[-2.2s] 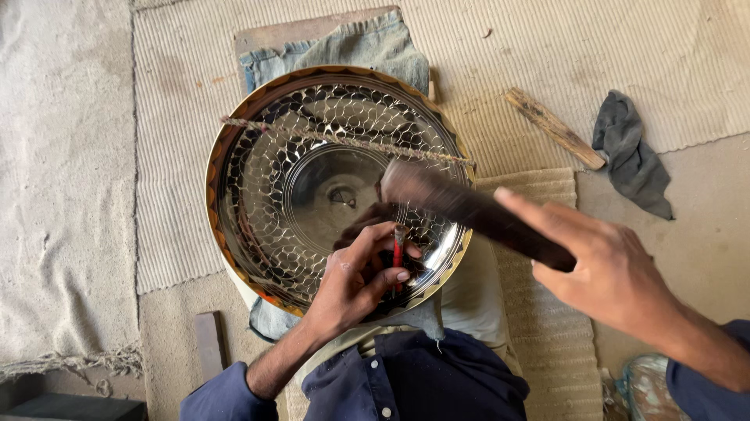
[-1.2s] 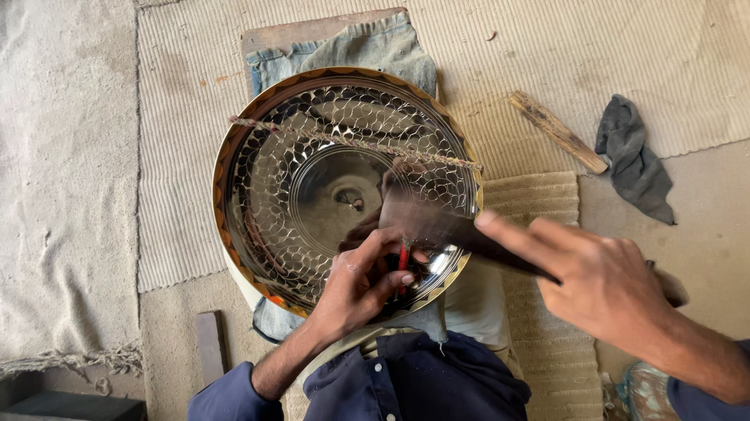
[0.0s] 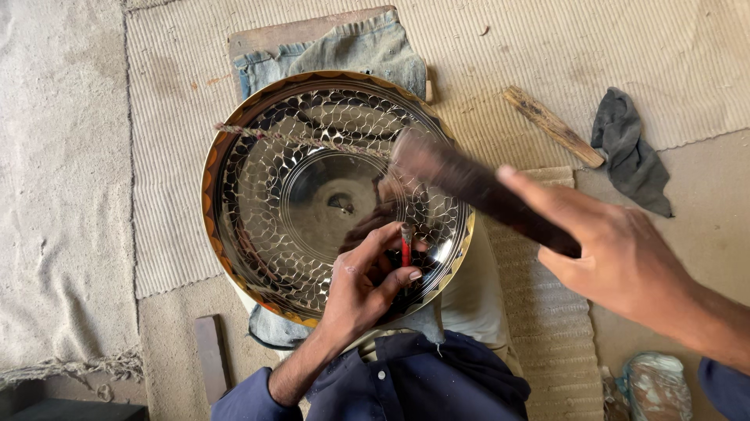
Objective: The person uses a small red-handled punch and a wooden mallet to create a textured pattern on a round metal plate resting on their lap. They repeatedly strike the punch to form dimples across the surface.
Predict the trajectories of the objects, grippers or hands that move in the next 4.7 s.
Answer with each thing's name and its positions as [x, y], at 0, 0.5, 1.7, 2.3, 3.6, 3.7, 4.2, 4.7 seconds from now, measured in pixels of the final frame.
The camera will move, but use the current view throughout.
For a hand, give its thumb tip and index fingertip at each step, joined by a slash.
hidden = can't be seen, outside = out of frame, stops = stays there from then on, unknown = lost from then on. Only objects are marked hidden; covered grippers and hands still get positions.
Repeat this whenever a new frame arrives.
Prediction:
dark wooden mallet: [495, 199] [485, 207] [486, 211] [487, 201] [491, 231] [492, 197] [482, 218] [492, 236]
left hand: [414, 274]/[405, 224] [412, 276]/[404, 226] [412, 275]/[408, 226] [409, 273]/[401, 225] [410, 277]/[407, 229] [411, 274]/[408, 226] [409, 278]/[406, 234] [415, 278]/[416, 236]
right hand: [546, 248]/[498, 182] [538, 251]/[494, 189] [539, 249]/[497, 182] [535, 246]/[500, 183] [545, 251]/[492, 200] [534, 247]/[499, 184] [530, 250]/[502, 185] [542, 251]/[490, 202]

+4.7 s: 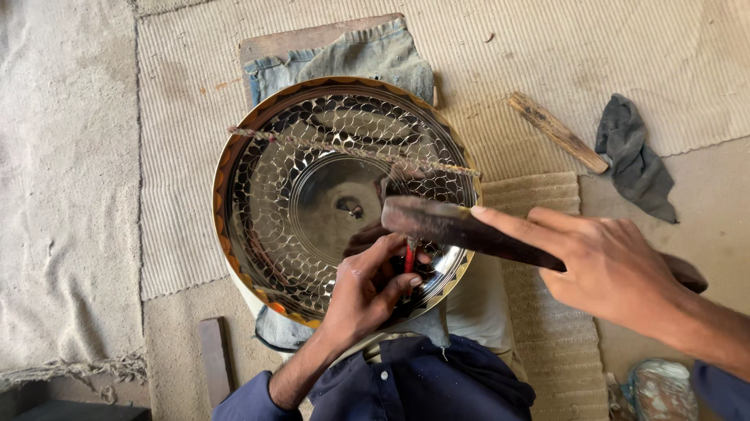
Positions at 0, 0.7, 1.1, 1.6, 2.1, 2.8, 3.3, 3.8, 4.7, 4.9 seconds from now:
dark wooden mallet: [495, 239] [510, 182] [486, 229] [482, 219] [531, 256] [608, 257] [699, 303] [484, 235] [490, 199] [503, 191]
red-handled punch: [410, 257] [408, 257] [405, 253] [375, 233] [379, 228] [395, 240] [399, 248] [401, 247] stops
left hand: [418, 279]/[419, 237] [412, 280]/[413, 233] [417, 273]/[414, 226] [384, 250]/[378, 213] [388, 250]/[382, 201] [400, 262]/[397, 222] [401, 266]/[404, 231] [406, 265]/[408, 232] [405, 262]/[405, 227] [404, 262]/[406, 226]
right hand: [544, 253]/[492, 205] [529, 250]/[506, 174] [535, 255]/[499, 202] [520, 252]/[507, 185] [483, 290]/[504, 276] [530, 297]/[560, 285] [591, 293]/[713, 257] [511, 258]/[507, 209] [523, 238]/[496, 195] [522, 238]/[505, 190]

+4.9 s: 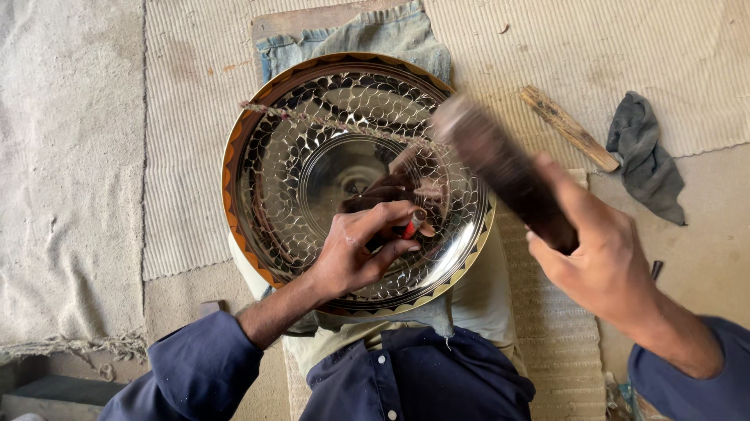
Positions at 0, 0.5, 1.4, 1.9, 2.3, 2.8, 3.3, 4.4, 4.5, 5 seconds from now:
dark wooden mallet: [512, 178] [499, 218] [497, 199] [504, 211] [508, 226] [567, 270] [581, 288] [591, 228] [601, 223] [531, 226]
red-handled punch: [411, 227] [409, 232] [410, 229] [410, 229] [412, 232] hidden hidden [430, 242] stops
right hand: [530, 227]/[514, 175] [531, 231]/[511, 176] [532, 235]/[503, 184] [542, 246]/[529, 188] [548, 242]/[531, 192] [494, 275]/[533, 244] [493, 281]/[544, 245] [547, 284]/[588, 241] [553, 279]/[605, 227] [562, 266]/[568, 215]

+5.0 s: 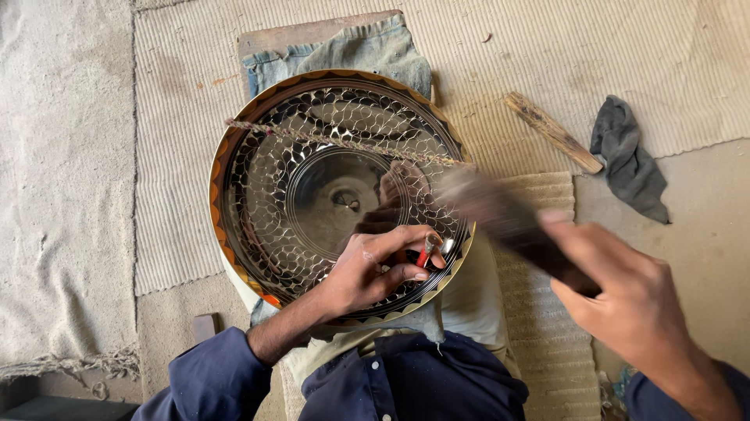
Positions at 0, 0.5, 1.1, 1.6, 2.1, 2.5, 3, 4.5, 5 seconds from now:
dark wooden mallet: [521, 232] [513, 248] [530, 218] [533, 208] [530, 204] [511, 239] [507, 223] [528, 239] [644, 200]
left hand: [425, 276]/[439, 235] [428, 275]/[439, 229] [426, 274]/[438, 230] [426, 272]/[435, 227] [425, 274]/[434, 228] [424, 271]/[434, 226] [425, 272]/[437, 232] [425, 264]/[426, 225] [425, 265]/[423, 225]
right hand: [552, 270]/[557, 220] [545, 270]/[525, 218] [543, 265]/[544, 200] [544, 265]/[548, 194] [548, 262]/[538, 195] [543, 259]/[528, 199] [535, 263]/[527, 192] [494, 276]/[519, 240] [557, 268]/[639, 218]

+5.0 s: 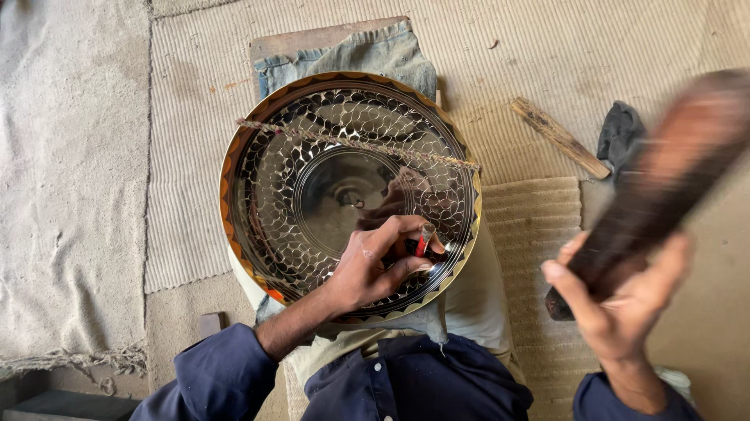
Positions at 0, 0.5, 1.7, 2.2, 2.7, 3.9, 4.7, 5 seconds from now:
dark wooden mallet: [645, 199] [506, 234] [535, 200] [506, 212] [653, 270] [541, 188] [495, 223] [498, 208]
red-handled punch: [422, 244] [422, 246] [415, 240] [419, 241] [545, 302] [419, 244] stops
left hand: [426, 264]/[424, 225] [426, 262]/[426, 225] [420, 261]/[418, 223] [424, 262]/[423, 224] [540, 325]/[545, 288] [422, 263]/[423, 229] stops
right hand: [558, 267]/[640, 217] [548, 259]/[533, 191] [561, 244]/[570, 181] [542, 251]/[536, 187] [605, 297]/[618, 231] [552, 244]/[543, 178] [541, 249]/[514, 182] [535, 253]/[523, 185]

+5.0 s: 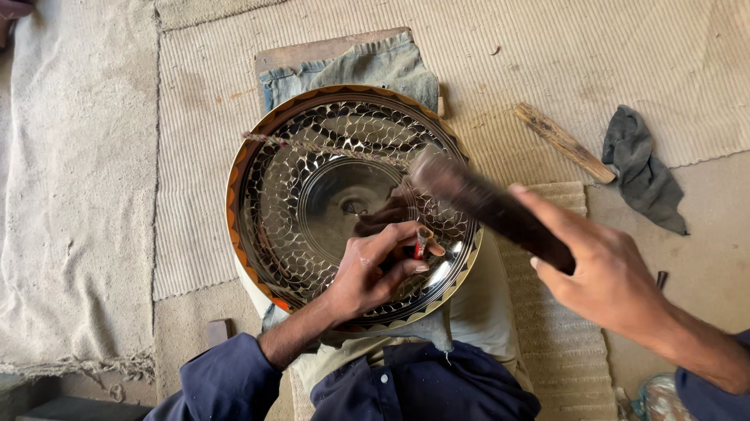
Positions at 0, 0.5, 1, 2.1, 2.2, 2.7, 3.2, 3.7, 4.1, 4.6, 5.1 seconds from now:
dark wooden mallet: [498, 210] [498, 204] [516, 191] [503, 198] [503, 199] [518, 218] [624, 202] [511, 207] [502, 201] [494, 206] [490, 233]
right hand: [536, 256]/[522, 187] [536, 245]/[518, 179] [537, 252]/[522, 189] [537, 250]/[528, 177] [539, 253]/[515, 185] [528, 262]/[549, 200] [554, 254]/[614, 197] [530, 253]/[545, 187] [531, 243]/[530, 189] [524, 251]/[505, 197] [535, 259]/[514, 205]

